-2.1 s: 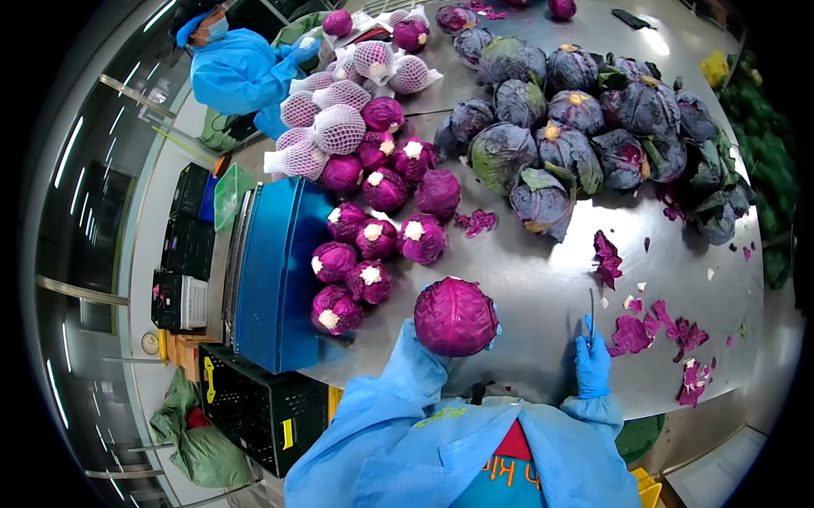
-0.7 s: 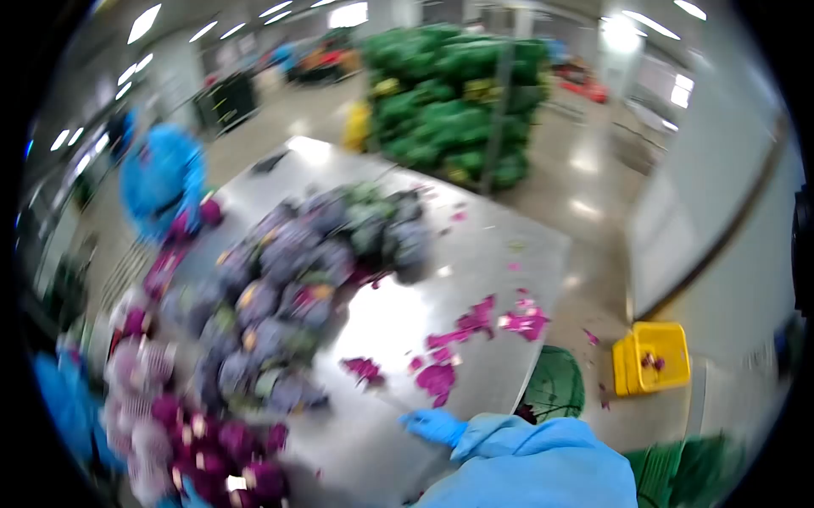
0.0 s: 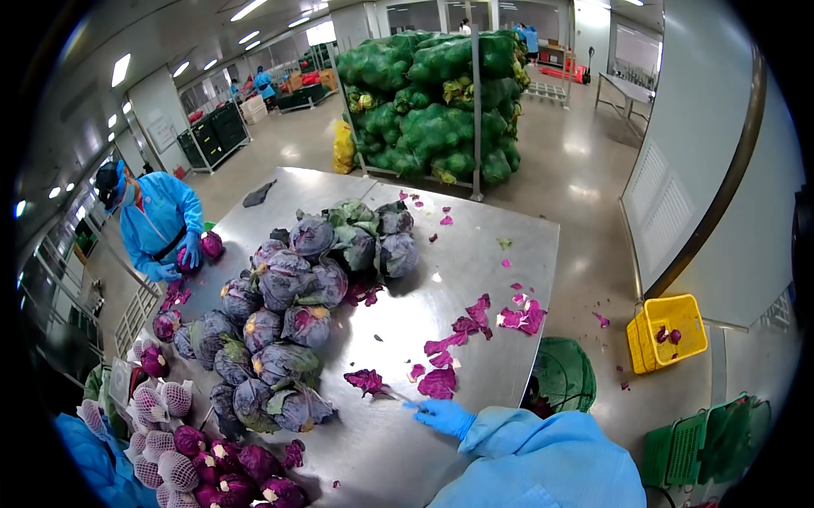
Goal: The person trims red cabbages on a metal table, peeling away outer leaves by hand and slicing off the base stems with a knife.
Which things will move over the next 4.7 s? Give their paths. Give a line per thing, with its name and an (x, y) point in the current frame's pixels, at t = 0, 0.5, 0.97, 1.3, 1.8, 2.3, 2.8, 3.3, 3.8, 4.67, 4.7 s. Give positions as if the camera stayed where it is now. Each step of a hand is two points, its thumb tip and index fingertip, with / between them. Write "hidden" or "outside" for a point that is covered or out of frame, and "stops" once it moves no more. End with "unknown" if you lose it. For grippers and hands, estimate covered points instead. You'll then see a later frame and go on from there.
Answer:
curved knife: (402, 399) hidden hidden hidden hidden (329, 397) (254, 390) (237, 385) (331, 374) (418, 403) (418, 400)
red cabbage with dark outer leaves: (254, 404) (254, 404) (254, 404) (254, 404) (254, 404) (254, 404) (254, 405) (255, 405) (313, 413) (417, 446) (418, 444)
purple leaf scrap: (365, 381) (365, 381) (408, 353) hidden hidden hidden hidden hidden hidden hidden hidden
bunch of purple leaf scraps: (450, 353) (443, 367) (450, 348) (505, 348) hidden hidden hidden hidden hidden hidden hidden
left hand: (223, 507)/outside (429, 417)/(375, 397) (450, 396)/(412, 346) (524, 368)/(491, 335) (402, 444)/(389, 432) (253, 400)/(248, 419) (252, 412)/(258, 408) (253, 416)/(246, 411) (296, 447)/(295, 432) (421, 459)/(405, 450) (420, 455)/(405, 446)
right hand: (416, 416)/(408, 402) (441, 329)/(435, 317) (487, 305)/(487, 294) (502, 331)/(496, 325) (543, 346)/(540, 336) (338, 422)/(330, 403) (260, 403)/(247, 388) (240, 400)/(249, 386) (330, 404)/(330, 400) (427, 411)/(442, 416) (427, 408)/(440, 414)

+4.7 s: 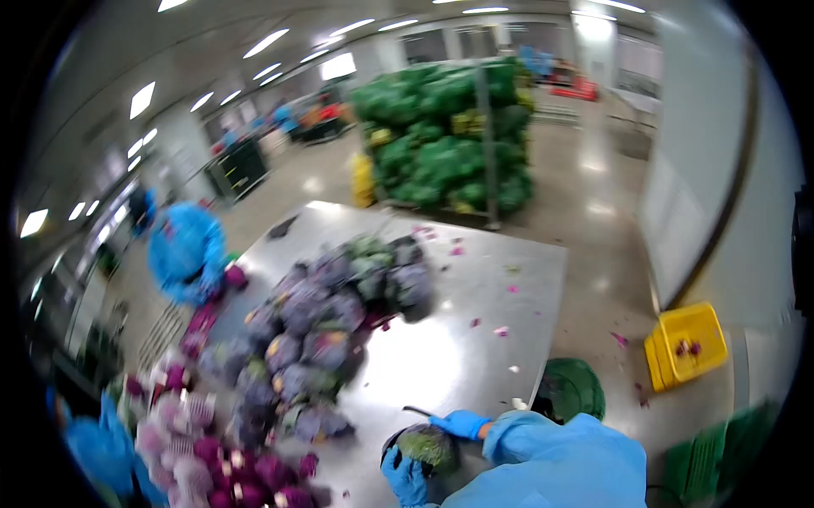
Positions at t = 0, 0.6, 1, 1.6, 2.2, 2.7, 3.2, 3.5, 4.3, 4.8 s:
curved knife: (424, 413) (437, 396) (444, 395) (459, 395) (472, 394) (399, 397) (413, 392) (422, 409) (440, 399) (451, 392)
red cabbage with dark outer leaves: (422, 453) (421, 427) (417, 443) (419, 440) (408, 429) (412, 427) (411, 425) (410, 426) (427, 427) (422, 429)
bunch of loose outer cabbage leaves: hidden hidden (449, 411) (370, 405) stops
left hand: (420, 461)/(405, 451) (441, 418)/(430, 414) (427, 434)/(417, 421) (407, 454)/(401, 445) (378, 431)/(374, 432) (389, 426)/(386, 425) (391, 426)/(383, 410) (417, 443)/(405, 400) (426, 423)/(428, 404) (414, 424)/(397, 413)
right hand: (430, 420)/(445, 428) (446, 425)/(439, 404) (449, 409)/(449, 401) (430, 451)/(421, 411) (472, 414)/(469, 401) (405, 432)/(410, 381) (415, 418)/(408, 399) (429, 431)/(420, 413) (448, 443)/(446, 435) (449, 415)/(453, 407)

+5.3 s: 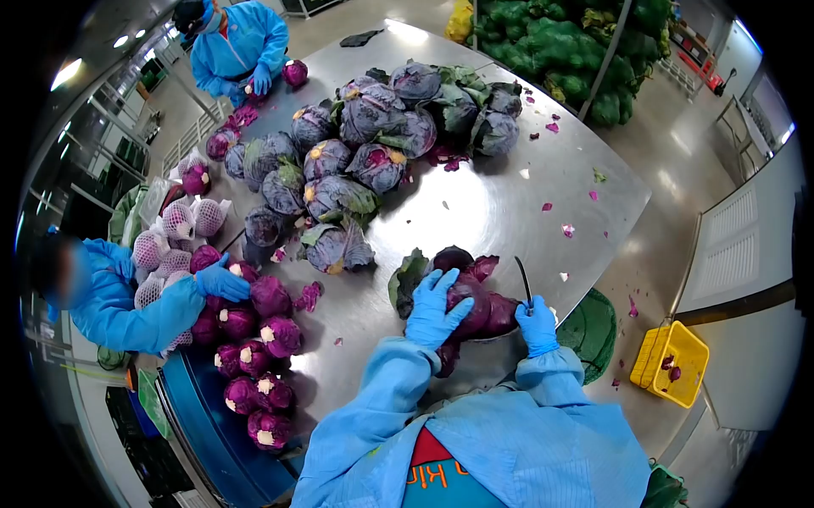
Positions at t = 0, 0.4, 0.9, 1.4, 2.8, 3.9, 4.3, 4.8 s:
curved knife: (525, 286) (514, 280) (475, 268) hidden (438, 330) (434, 316) (388, 283) (434, 293)
red cabbage with dark outer leaves: (460, 306) (462, 306) (442, 305) (417, 323) (409, 336) (369, 357) (370, 358) (384, 340)
bunch of loose outer cabbage leaves: (445, 273) (445, 273) (445, 273) (445, 273) (445, 273) (445, 273) (411, 278) (524, 307)
left hand: (470, 305)/(456, 273) (484, 291)/(459, 274) (453, 307)/(426, 272) (436, 322)/(406, 299) (434, 344)/(388, 307) (379, 376)/(340, 344) (380, 373)/(343, 346) (368, 352)/(368, 332)
right hand: (515, 304)/(523, 305) (503, 301)/(506, 286) (475, 280)/(478, 273) (453, 293)/(441, 274) (448, 353)/(451, 347) (446, 341)/(448, 340) (402, 296)/(388, 284) (537, 318)/(536, 299)

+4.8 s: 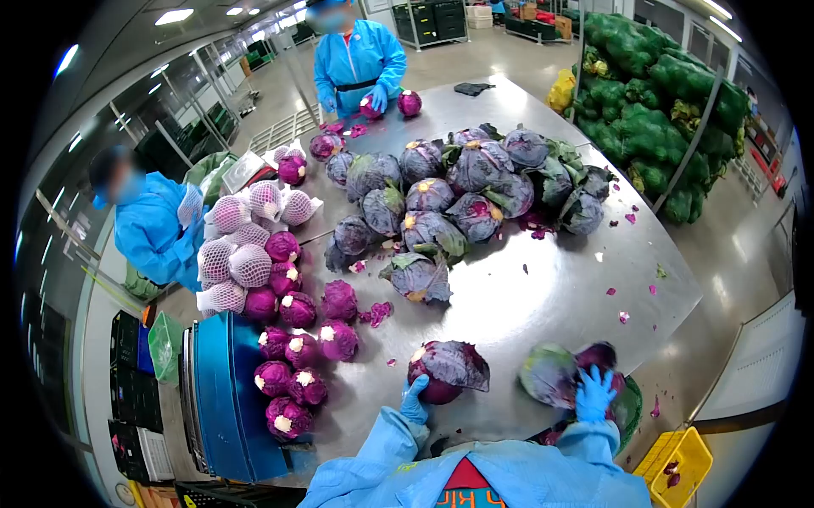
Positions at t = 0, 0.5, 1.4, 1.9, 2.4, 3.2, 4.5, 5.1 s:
curved knife: (500, 342) (546, 363) (488, 401) (580, 351) (506, 397) (577, 388) (526, 398) (473, 361)
red cabbage with dark outer leaves: (440, 372) (451, 368) (445, 373) (472, 364) (409, 368) (467, 370) (456, 380) (468, 360)
large purple cabbage leaf: hidden hidden (472, 367) (530, 377) (585, 377) hidden hidden hidden
left hand: (423, 378)/(425, 361) (458, 376)/(424, 353) (450, 392)/(419, 355) (492, 379)/(449, 342) (408, 369)/(383, 353) (486, 384)/(445, 345) (475, 401)/(434, 356) (483, 381)/(445, 341)
right hand: (577, 389)/(581, 371) (538, 364)/(534, 359) (479, 376)/(478, 391) (553, 374)/(552, 371) (497, 389)/(496, 380) (566, 382)/(573, 367) (526, 380)/(514, 396) (478, 370)/(492, 379)

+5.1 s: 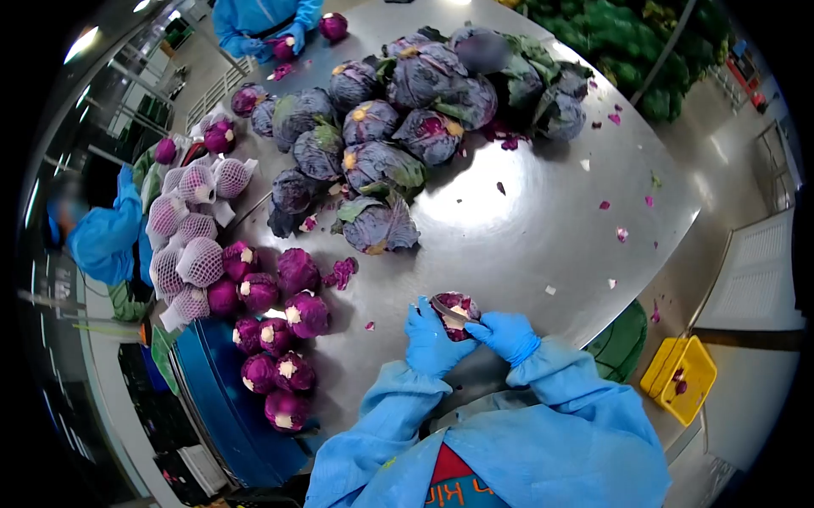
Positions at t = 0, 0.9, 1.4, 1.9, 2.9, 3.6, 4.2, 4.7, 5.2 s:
curved knife: (458, 316) (459, 301) (490, 289) (519, 284) (574, 274) (438, 325) (444, 322) (450, 319) (420, 344)
red cabbage with dark outer leaves: (452, 317) (448, 321) (443, 337) (429, 353) (421, 350) (417, 355) (431, 358) (421, 361) (415, 359)
left hand: (474, 339)/(421, 300) (473, 338)/(416, 301) (459, 358)/(417, 313) (440, 381)/(412, 330) (427, 362)/(404, 316) (424, 364)/(423, 326) (442, 371)/(430, 328) (428, 379)/(414, 325) (427, 373)/(428, 329)
right hand: (466, 329)/(484, 332) (460, 315)/(481, 319) (482, 296)/(483, 289) (516, 325)/(518, 305) (567, 298)/(572, 287) (446, 337)/(437, 316) (466, 316)/(464, 308) (460, 343)/(455, 310) (436, 343)/(421, 326)

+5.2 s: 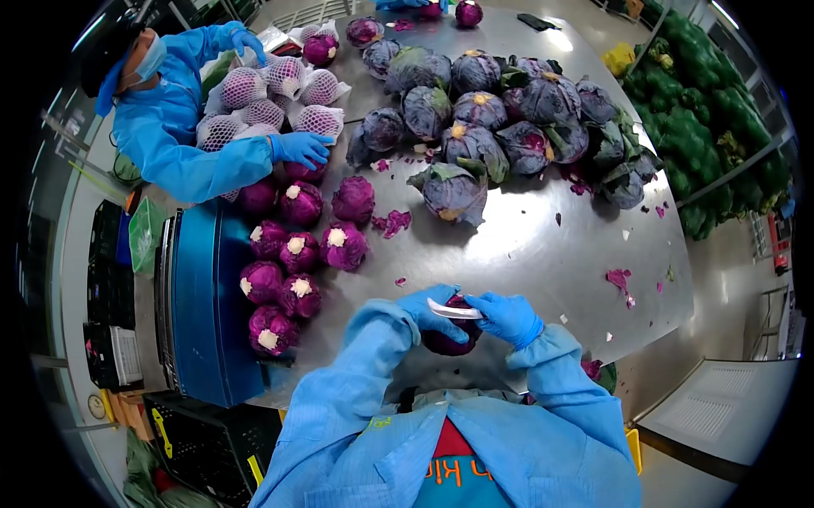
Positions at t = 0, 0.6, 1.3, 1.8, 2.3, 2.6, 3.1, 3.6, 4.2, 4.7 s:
curved knife: (460, 312) (454, 291) (443, 319) (459, 310) (475, 301) (471, 295) (459, 288) (451, 277) (466, 281) (509, 261)
red cabbage with dark outer leaves: (450, 325) (461, 339) (455, 353) (426, 333) (437, 318) (447, 295) (448, 292) (445, 289) (448, 294) (443, 302)
left hand: (462, 340)/(469, 304) (454, 365)/(467, 304) (452, 381)/(450, 322) (408, 314)/(426, 315) (441, 348)/(438, 289) (461, 319)/(427, 266) (461, 311)/(432, 268) (460, 306)/(434, 272) (467, 309)/(443, 269) (454, 322)/(454, 278)
right hand: (476, 317)/(469, 297) (459, 317)/(456, 296) (450, 341)/(449, 328) (565, 323)/(574, 307) (464, 311)/(461, 297) (473, 304)/(478, 309) (466, 299)/(471, 308) (459, 288)/(473, 300) (458, 292)/(464, 279) (503, 286)/(505, 284)

